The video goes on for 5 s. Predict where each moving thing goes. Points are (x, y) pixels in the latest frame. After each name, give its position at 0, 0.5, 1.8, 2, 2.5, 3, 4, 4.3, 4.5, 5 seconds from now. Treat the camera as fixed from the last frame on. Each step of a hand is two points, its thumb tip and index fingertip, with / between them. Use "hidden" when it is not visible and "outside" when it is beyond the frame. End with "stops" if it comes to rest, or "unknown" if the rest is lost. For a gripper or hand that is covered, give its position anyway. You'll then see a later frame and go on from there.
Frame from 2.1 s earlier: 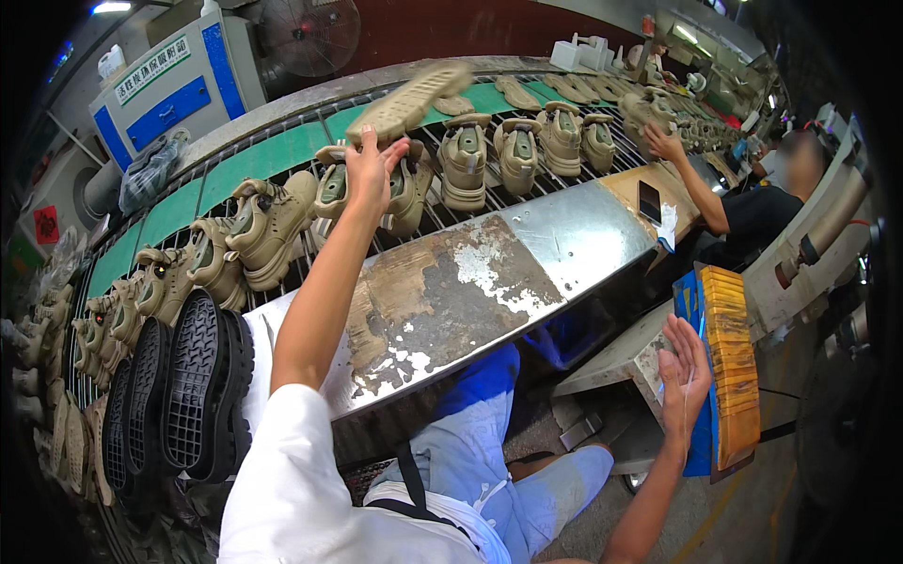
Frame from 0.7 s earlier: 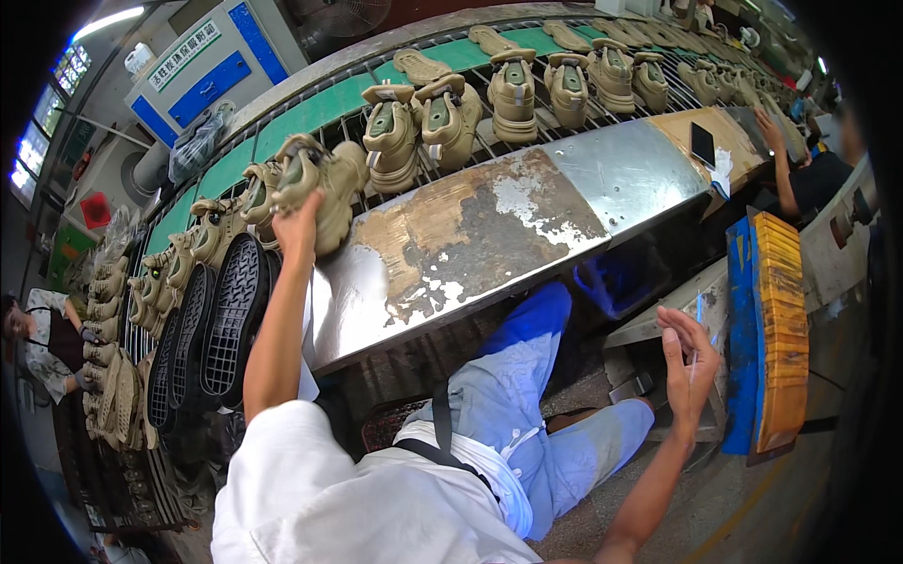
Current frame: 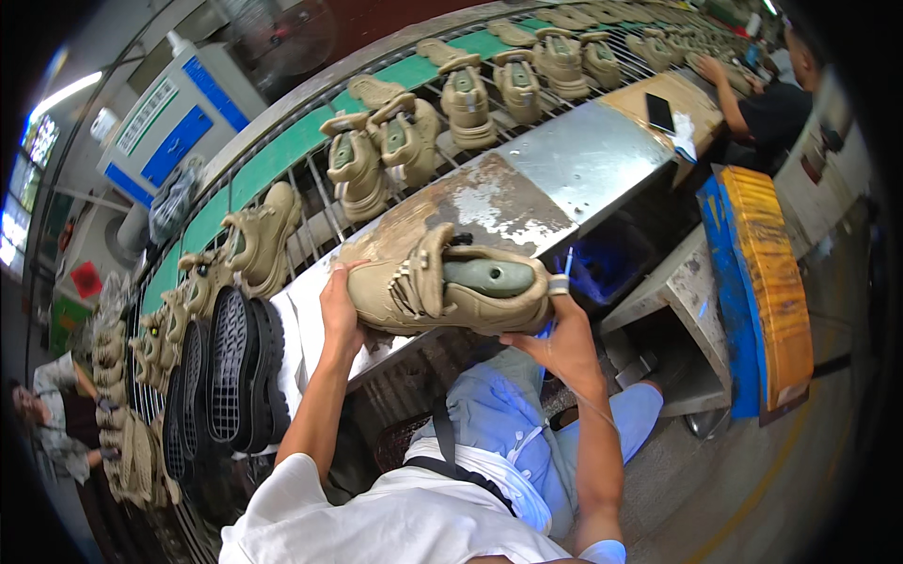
beige lace-up shoe upper: (446, 286) (811, 254) (811, 257) (810, 255) (800, 248) (782, 332) (789, 331) (780, 329) (769, 311) (743, 229)
beige rubber sole: (449, 327) (784, 279) (782, 280) (780, 276) (776, 271) (761, 337) (764, 330) (756, 324) (745, 311) (727, 238)
thin blue-tipped marking pen: (567, 268) hidden hidden hidden hidden (767, 412) (784, 441) (779, 432) (764, 420) (758, 322)
orange and blue turntable block: (759, 289) (759, 289) (760, 308) (759, 308) (758, 306) (743, 353) (744, 336) (738, 335) (727, 325) (728, 291)
left hand: (338, 262)/(366, 261) (779, 136)/(779, 153) (750, 222)/(776, 173) (745, 217)/(772, 173) (737, 219)/(755, 171) (727, 361)/(761, 334) (724, 422)/(758, 400) (721, 386)/(756, 372) (707, 353)/(740, 344) (684, 222)/(700, 200)
right hand: (505, 341)/(532, 273) (797, 335)/(824, 331) (816, 337)/(831, 323) (818, 337)/(830, 321) (837, 380)/(843, 361) (764, 440)/(768, 416) (796, 426)/(796, 394) (792, 423)/(787, 388) (772, 409)/(773, 376) (765, 301)/(761, 279)

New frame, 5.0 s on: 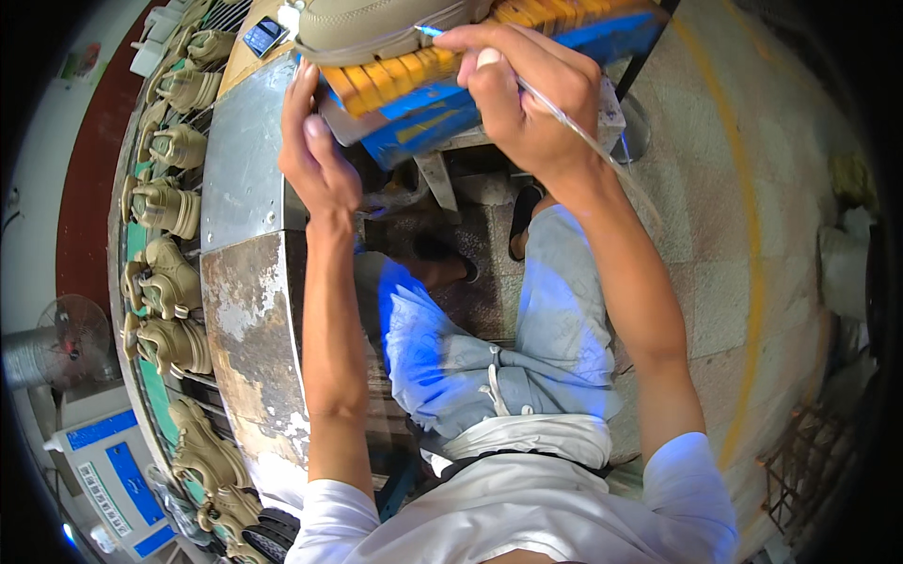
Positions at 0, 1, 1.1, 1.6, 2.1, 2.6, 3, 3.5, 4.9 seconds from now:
beige lace-up shoe upper: (388, 20) outside outside outside outside outside outside outside (223, 265)
beige rubber sole: (384, 49) (518, 34) (517, 38) (479, 4) outside (512, 6) (504, 22) (499, 9) outside
thin blue-tipped marking pen: (508, 76) (650, 53) (644, 56) (528, 27) (595, 38) (647, 44) (700, 96) (724, 106) outside
orange and blue turntable block: (459, 82) (540, 83) (538, 84) (501, 51) (505, 49) (495, 57) (491, 68) (483, 54) (460, 60)
left hand: (316, 112)/(311, 68) (483, 104)/(461, 65) (484, 130)/(471, 100) (321, 91)/(327, 73) (310, 78)/(319, 57) (303, 57)/(324, 42) (312, 28)/(326, 22) (303, 98)/(304, 79) (118, 335)/(129, 294)
right hand: (482, 48)/(446, 35) (626, 39)/(593, 23) (622, 39)/(584, 24) (506, 14)/(473, 1) (572, 22)/outside (633, 32)/(609, 13) (691, 76)/(668, 58) (745, 104)/(698, 41) (537, 40)/outside

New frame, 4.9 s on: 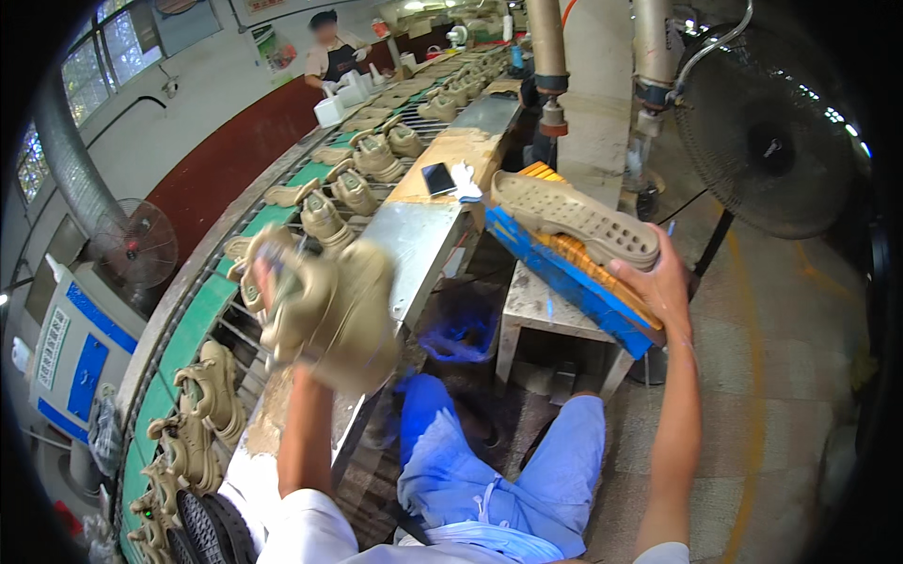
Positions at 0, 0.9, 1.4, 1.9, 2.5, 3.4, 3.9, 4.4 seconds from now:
beige lace-up shoe upper: (327, 307) (234, 346) (248, 335) stops
beige rubber sole: (576, 219) (577, 212) (379, 364) (170, 294) (187, 298) stops
thin blue-tipped marking pen: (670, 230) (567, 254) (488, 273) (574, 218) hidden hidden hidden hidden
orange and blue turntable block: (571, 271) (571, 271) (571, 271) (554, 253) (581, 257) stops
left hand: (249, 269)/(283, 258) (241, 357)/(210, 356) (303, 360)/(327, 347) (177, 313)/(176, 314) (366, 333)/(372, 313) (373, 336)/(378, 323) stops
right hand: (611, 264)/(636, 226) (631, 253)/(650, 221) (486, 358)/(491, 282) (551, 256)/(551, 224) (604, 204)/(613, 211) (610, 204)/(617, 212) stops

